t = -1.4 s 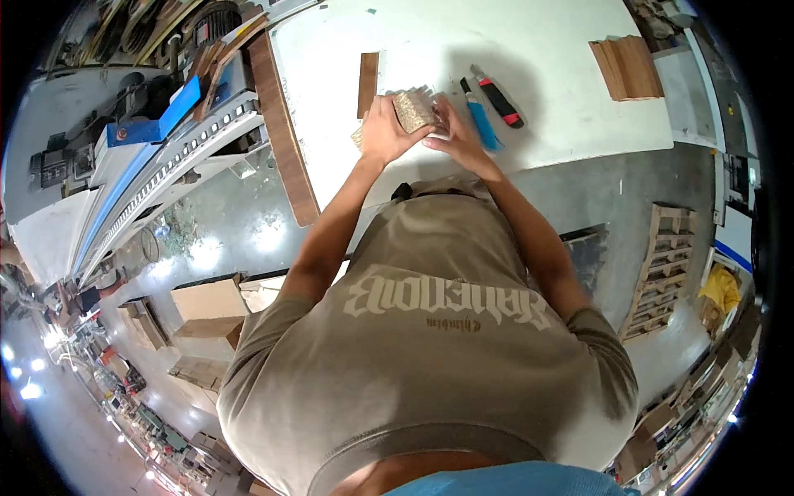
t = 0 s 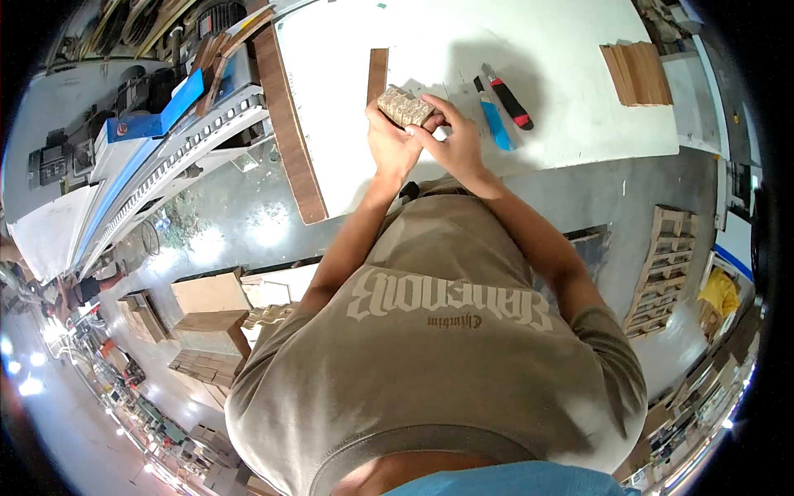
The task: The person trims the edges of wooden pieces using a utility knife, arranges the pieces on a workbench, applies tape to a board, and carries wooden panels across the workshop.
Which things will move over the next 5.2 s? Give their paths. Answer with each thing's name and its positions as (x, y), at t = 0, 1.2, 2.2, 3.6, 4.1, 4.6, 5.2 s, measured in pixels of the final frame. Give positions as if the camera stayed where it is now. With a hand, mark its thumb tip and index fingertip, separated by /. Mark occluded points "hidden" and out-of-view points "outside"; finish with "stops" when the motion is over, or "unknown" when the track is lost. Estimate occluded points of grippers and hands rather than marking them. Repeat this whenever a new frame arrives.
stack of wood-veneered particleboard strips: (407, 110) (415, 127) (433, 132) (422, 142) stops
brown wooden strip: hidden hidden (239, 38) (343, 26) (358, 23) stops
brown wooden strip: hidden hidden hidden (307, 54) (372, 55) stops
brown wooden strip: hidden (189, 70) (189, 70) (189, 70) (178, 90) (216, 60) (263, 48)
left hand: (441, 120)/(386, 101) (408, 132)/(373, 121) (458, 146)/(425, 100) (349, 39)/(334, 29) (218, 66)/(214, 70) (273, 44)/(266, 35) (252, 94)/(266, 43)
right hand: (414, 130)/(423, 98) (449, 118)/(451, 90) (488, 127)/(497, 111) (502, 140)/(507, 125) stops

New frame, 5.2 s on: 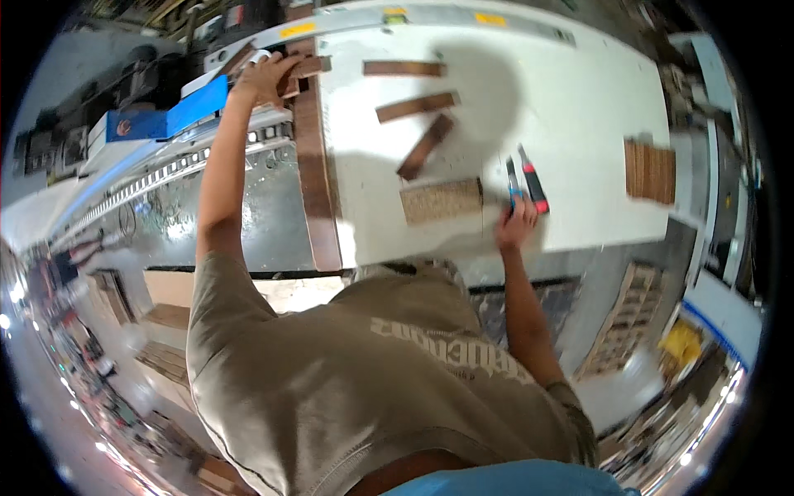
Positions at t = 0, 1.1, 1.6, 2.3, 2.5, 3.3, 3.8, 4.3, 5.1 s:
stack of wood-veneered particleboard strips: (442, 201) (523, 239) (525, 240) (525, 248) (526, 249) (526, 252) (522, 256) stops
blue utility knife: (514, 188) (504, 288) (503, 289) (493, 270) (496, 268) (512, 248) (527, 243) (485, 279) (492, 261)
brown wooden strip: (304, 67) (428, 124) (428, 124) hidden hidden hidden hidden hidden hidden
left hand: (276, 109)/(302, 56) (514, 255)/(544, 237) (511, 253)/(544, 231) (509, 262)/(541, 240) (511, 265)/(541, 240) (511, 265)/(541, 239) (506, 271)/(536, 246) (501, 262)/(535, 244) (499, 264)/(535, 244)
right hand: (508, 207)/(516, 193) (500, 290)/(503, 279) (499, 285)/(505, 284) (487, 270)/(496, 268) (490, 266)/(500, 265) (502, 246)/(518, 247) (525, 242)/(529, 242) (481, 279)/(490, 276) (488, 257)/(499, 257)

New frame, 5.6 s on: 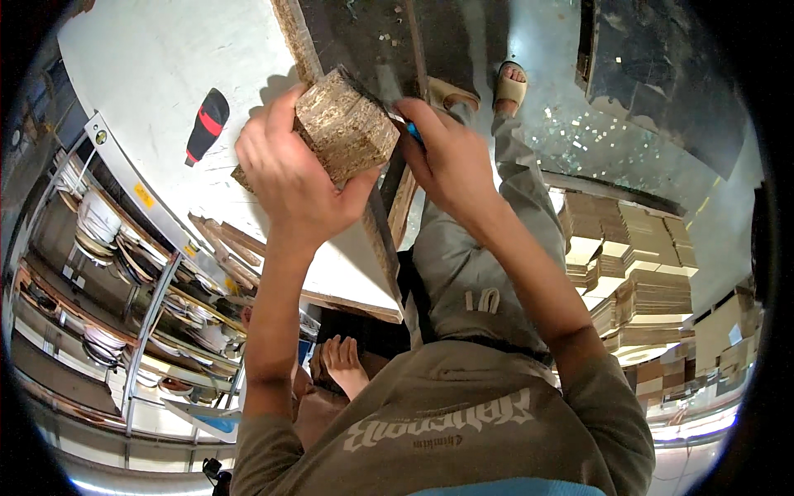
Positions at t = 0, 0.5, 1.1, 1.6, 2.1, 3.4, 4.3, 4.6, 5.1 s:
stack of wood-veneered particleboard strips: (333, 129) (335, 128) (336, 130) (331, 127) (339, 127) (313, 143) (333, 135) (334, 136) (337, 145)
blue utility knife: (408, 126) (416, 142) (387, 109) (379, 92) (432, 43) (417, 165) (398, 130) (394, 123) (427, 84)
left hand: (383, 151)/(297, 85) (382, 157)/(299, 89) (381, 154)/(297, 87) (371, 137)/(296, 81) (374, 147)/(307, 83) (331, 206)/(221, 159) (393, 151)/(303, 91) (392, 154)/(304, 93) (394, 171)/(317, 98)
right hand: (403, 137)/(401, 106) (410, 151)/(406, 120) (377, 118)/(376, 87) (370, 102)/(370, 81) (397, 43)/(397, 33) (401, 173)/(377, 120) (393, 138)/(389, 107) (389, 133)/(387, 103) (398, 96)/(386, 68)

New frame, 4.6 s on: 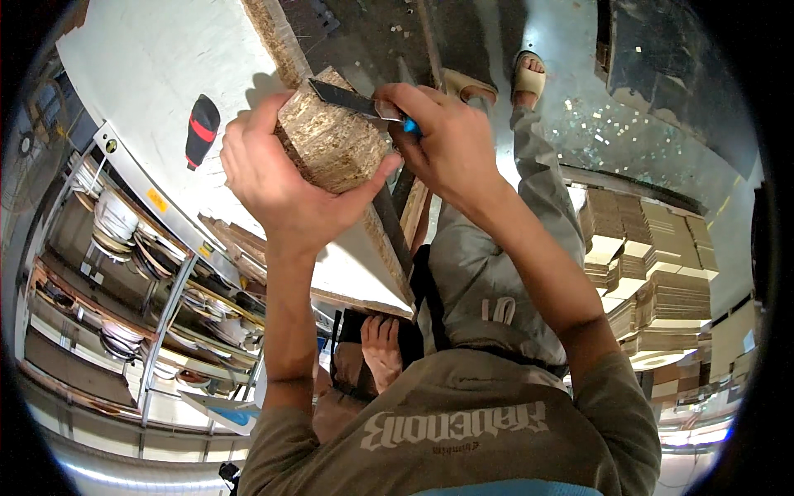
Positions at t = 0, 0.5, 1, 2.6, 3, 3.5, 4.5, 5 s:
stack of wood-veneered particleboard strips: (328, 136) (334, 147) (339, 148) (331, 127) (324, 129) (231, 270) (143, 456) (89, 418)
blue utility knife: (397, 119) (427, 73) (411, 138) (377, 85) (559, 143) (697, 347) hidden hidden
left hand: (393, 154)/(292, 94) (398, 171)/(307, 98) (401, 171)/(310, 104) (390, 140)/(304, 89) (402, 132)/(331, 79) (326, 249)/(194, 229) (124, 435)/(137, 428) (57, 379)/(99, 436)
right hand: (392, 130)/(387, 98) (398, 90)/(384, 60) (405, 146)/(391, 115) (377, 86)/(374, 66) (552, 152)/(551, 123) (577, 307)/(580, 142) (120, 473)/(117, 456) unknown

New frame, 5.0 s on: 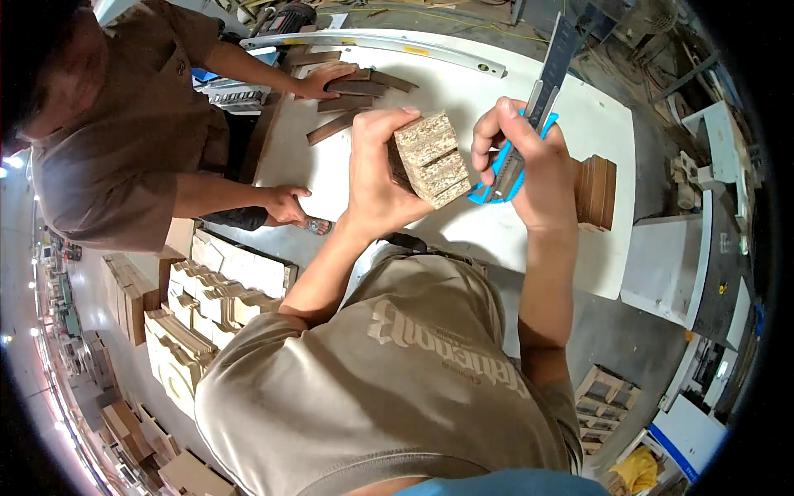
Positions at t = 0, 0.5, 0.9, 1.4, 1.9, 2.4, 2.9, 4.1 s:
stack of wood-veneered particleboard strips: (428, 160) (365, 162) (380, 175) (391, 188) (289, 144) (305, 167) stops
blue utility knife: (521, 143) (484, 173) (487, 185) stops
left hand: (459, 187)/(410, 109) (279, 176)/(359, 96) (291, 178)/(401, 112) (330, 178)/(421, 117) (211, 153)/(261, 70) (319, 172)/(349, 148) (351, 197)/(343, 199) (581, 357)/(596, 355)
right hand: (494, 104)/(477, 124) (480, 177)/(490, 169) (424, 109)/(414, 87) (445, 68)/(437, 80) (317, 108)/(326, 112) (482, 218)/(489, 208) (480, 212)/(487, 205) (499, 367)/(491, 366)

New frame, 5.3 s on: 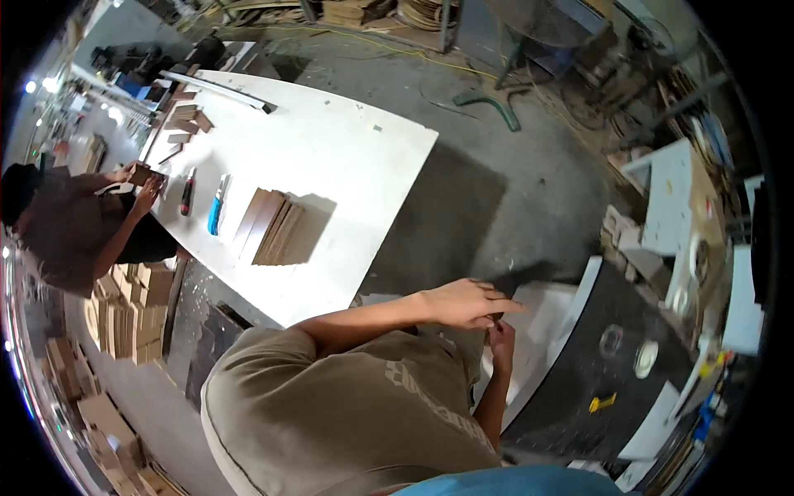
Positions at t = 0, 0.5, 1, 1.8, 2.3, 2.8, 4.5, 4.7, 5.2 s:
small wooden strip: hidden hidden hidden hidden hidden hidden (267, 135) (266, 135) (297, 108)
left hand: (492, 329)/(521, 309) (514, 172)/(515, 156) (469, 54)/(464, 45) (346, 64)/(348, 84) (297, 38)/(302, 59) (300, 50)/(306, 61) (277, 134)/(269, 137) (271, 134)/(265, 135) (298, 106)/(292, 111)
right hand: (490, 320)/(487, 326) (506, 119)/(507, 128) (526, 126)/(527, 128) (386, 35)/(389, 37) (313, 27)/(311, 30) (307, 24)/(311, 26) unknown

